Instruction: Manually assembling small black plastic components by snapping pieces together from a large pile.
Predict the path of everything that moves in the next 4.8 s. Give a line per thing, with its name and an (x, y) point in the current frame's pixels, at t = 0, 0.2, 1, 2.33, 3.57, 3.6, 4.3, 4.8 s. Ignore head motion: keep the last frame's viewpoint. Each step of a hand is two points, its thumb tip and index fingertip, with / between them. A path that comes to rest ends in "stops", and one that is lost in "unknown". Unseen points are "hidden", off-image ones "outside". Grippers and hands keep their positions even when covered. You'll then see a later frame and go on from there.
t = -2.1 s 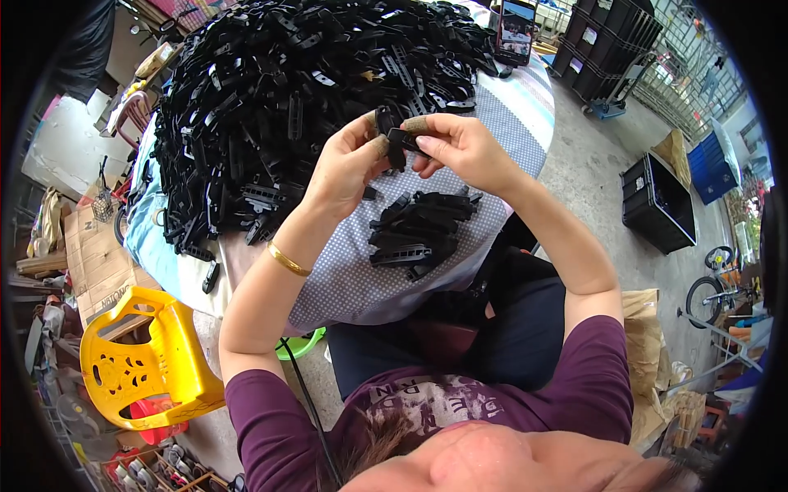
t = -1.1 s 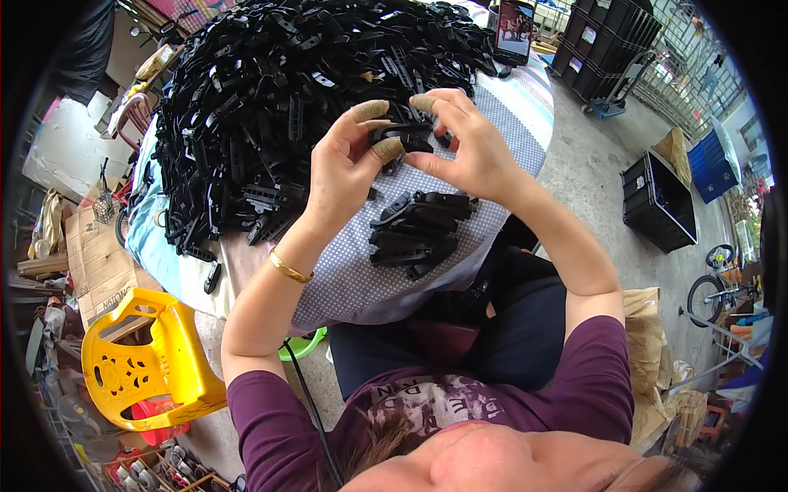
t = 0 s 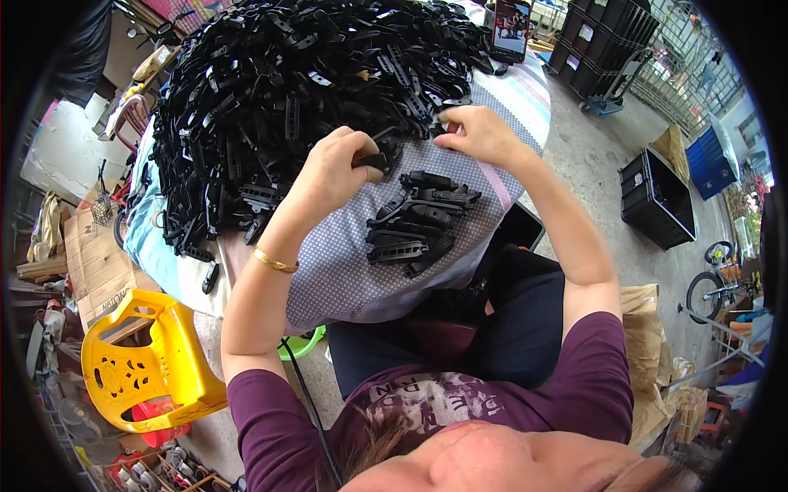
black plastic strap piece: (373, 159) (382, 141) hidden (383, 146) hidden hidden hidden hidden
black plastic strap piece: hidden hidden hidden hidden hidden hidden (398, 145) (395, 118)
left hand: (371, 173)/(367, 155) (375, 153)/(365, 133) (377, 151)/(384, 147) (393, 154)/(391, 129) (352, 146)/(363, 134) (353, 144)/(361, 135) (397, 146)/(395, 124) (391, 123)/(387, 110)
right hand: (437, 134)/(440, 119) (446, 147)/(441, 129) (303, 356)/(291, 348) (398, 139)/(394, 133) (409, 186)/(412, 171) (397, 179)/(403, 161) (443, 155)/(435, 145) (435, 131)/(415, 116)

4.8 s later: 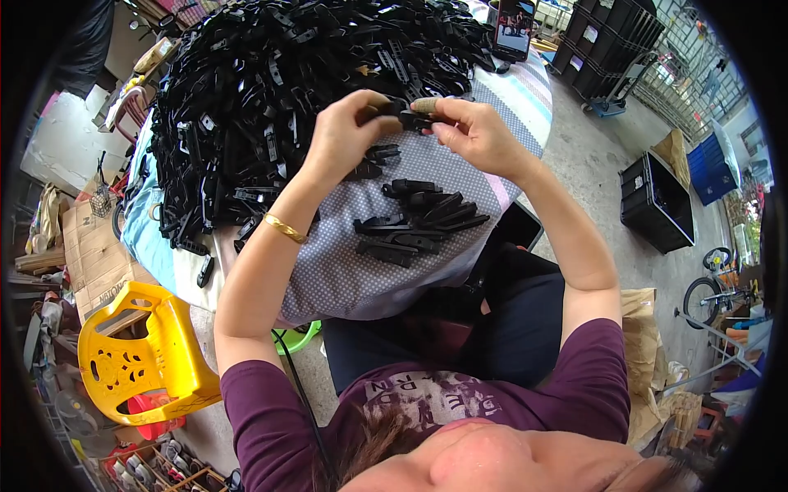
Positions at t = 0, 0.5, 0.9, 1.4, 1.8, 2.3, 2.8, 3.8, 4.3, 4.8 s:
black plastic strap piece: (394, 113) (388, 152) (399, 149) (406, 163) hidden hidden hidden hidden hidden hidden
black plastic strap piece: hidden hidden hidden hidden hidden (396, 148) (374, 130) (399, 130) (419, 173) hidden
left hand: (390, 118)/(385, 105) (386, 123)/(393, 138) (398, 161)/(401, 138) (372, 155)/(364, 108) (351, 158)/(361, 145) (382, 153)/(396, 136) (368, 127)/(383, 112) (389, 144)/(393, 119) (333, 257)/(313, 186) (380, 169)/(381, 139)
right hand: (434, 127)/(413, 112) (411, 158)/(401, 143) (408, 160)/(399, 126) (416, 172)/(410, 154) (394, 158)/(380, 140) (421, 137)/(407, 120) (413, 131)/(400, 113) (407, 148)/(408, 120) (428, 179)/(416, 167) (427, 193)/(422, 180)

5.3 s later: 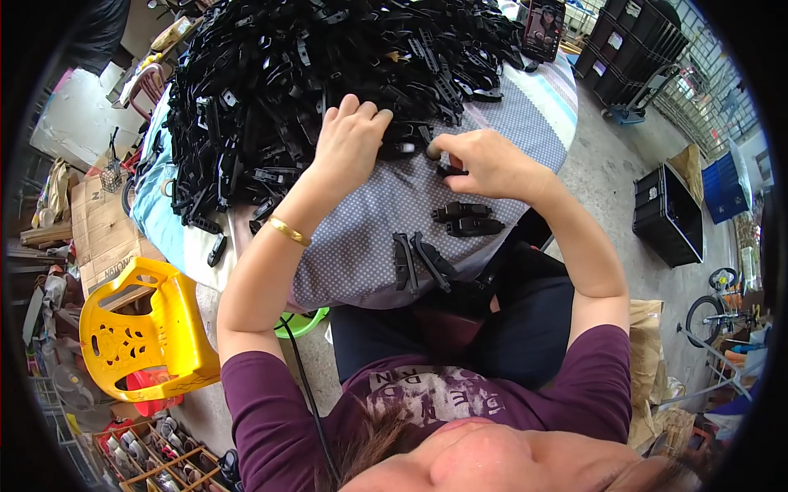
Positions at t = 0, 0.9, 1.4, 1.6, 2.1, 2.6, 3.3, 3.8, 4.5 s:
black plastic strap piece: hidden (397, 168) (400, 148) (403, 145) (412, 144) (428, 180) (421, 213) stops
left hand: (374, 137)/(386, 119) (399, 119)/(407, 133) (415, 165)/(417, 141) (414, 161)/(415, 127) (414, 160)/(415, 117) (437, 206)/(436, 138) (321, 121)/(319, 84) (400, 135)/(406, 123) (404, 147)/(405, 120)
right hand: (448, 176)/(439, 159) (425, 162)/(417, 155) (434, 163)/(431, 149) (431, 157)/(434, 134) (426, 165)/(429, 140) (446, 188)/(451, 170) (444, 138)/(435, 112) (425, 114)/(415, 124) (415, 137)/(415, 124)

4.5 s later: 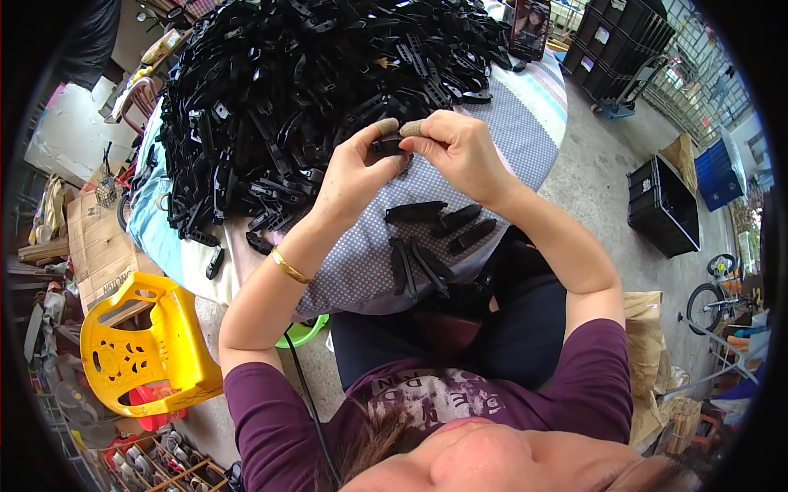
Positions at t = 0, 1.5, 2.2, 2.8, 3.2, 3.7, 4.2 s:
black plastic strap piece: (389, 145) (411, 203) stops
black plastic strap piece: hidden hidden (401, 113) (417, 142) (408, 136) (435, 186) (441, 188)
left hand: (396, 153)/(395, 125) (378, 132)/(373, 119) (391, 129)/(387, 124) (387, 129)/(404, 137) (403, 150)/(399, 126) (404, 142)/(399, 113) (395, 116)/(400, 105)
right hand: (406, 142)/(406, 129) (408, 155)/(397, 136) (430, 149)/(417, 121) (419, 154)/(416, 131) (423, 159)/(414, 127) (454, 190)/(449, 176) (429, 162)/(420, 141)

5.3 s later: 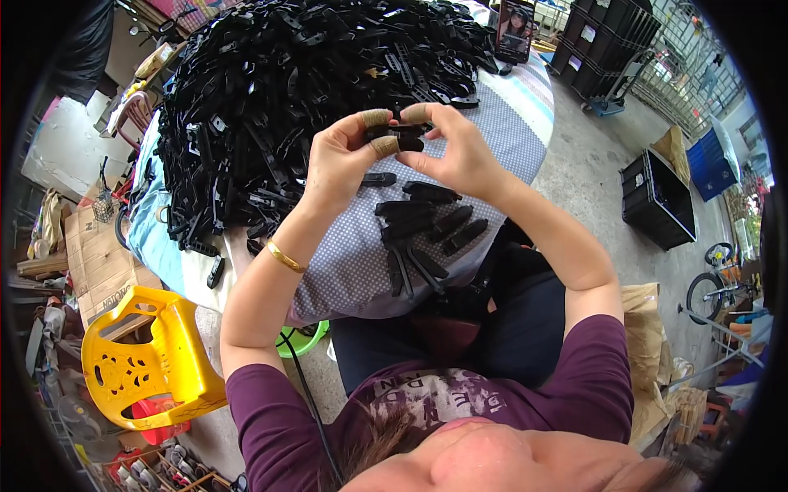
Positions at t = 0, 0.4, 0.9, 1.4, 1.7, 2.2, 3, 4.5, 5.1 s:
black plastic strap piece: (398, 133) (406, 149) hidden hidden hidden hidden hidden hidden hidden
bunch of assembled black clips: (426, 235) (426, 235) (411, 237) (459, 262) hidden hidden hidden hidden hidden
black plastic strap piece: hidden hidden hidden hidden hidden hidden (348, 108) (394, 159) (417, 207)
left hand: (391, 139)/(387, 117) (407, 164)/(408, 130) (377, 261)/(393, 185) (426, 304)/(460, 229) (341, 278)/(354, 239) (357, 184)/(364, 141) (353, 122)/(352, 99) (395, 176)/(382, 154) (415, 227)/(419, 193)
right hand: (405, 150)/(404, 117) (427, 163)/(421, 143) (404, 253)/(392, 197) (486, 269)/(471, 244) (487, 262)/(470, 252) (408, 183)/(404, 166) (433, 143)/(420, 118) (411, 188)/(404, 152) (432, 198)/(436, 180)

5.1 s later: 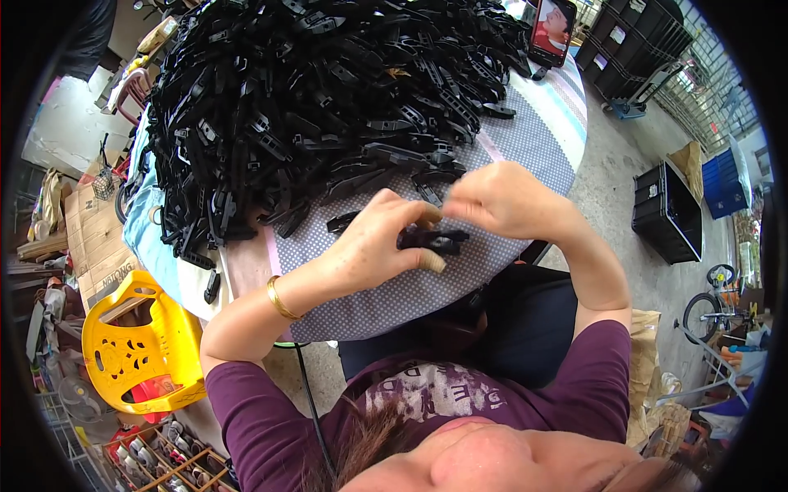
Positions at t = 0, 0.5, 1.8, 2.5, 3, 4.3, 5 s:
black plastic strap piece: hidden (396, 146) (413, 188) (448, 241) stops
black plastic strap piece: hidden hidden hidden hidden (400, 167) (409, 183) (478, 197)
small black plastic buckle: hidden hidden hidden (466, 162) (451, 162) (429, 187) (484, 201)
left hand: (427, 258)/(435, 221) (381, 165)/(383, 145) (405, 200)/(411, 158) (376, 186)/(375, 166) (391, 182)/(391, 170) (407, 201)/(407, 166) (381, 193)/(380, 150)
right hand: (449, 226)/(455, 205) (458, 169)/(452, 152) (437, 210)/(427, 171) (458, 175)/(469, 152) (447, 176)/(441, 145) (433, 209)/(426, 165) (493, 212)/(494, 185)

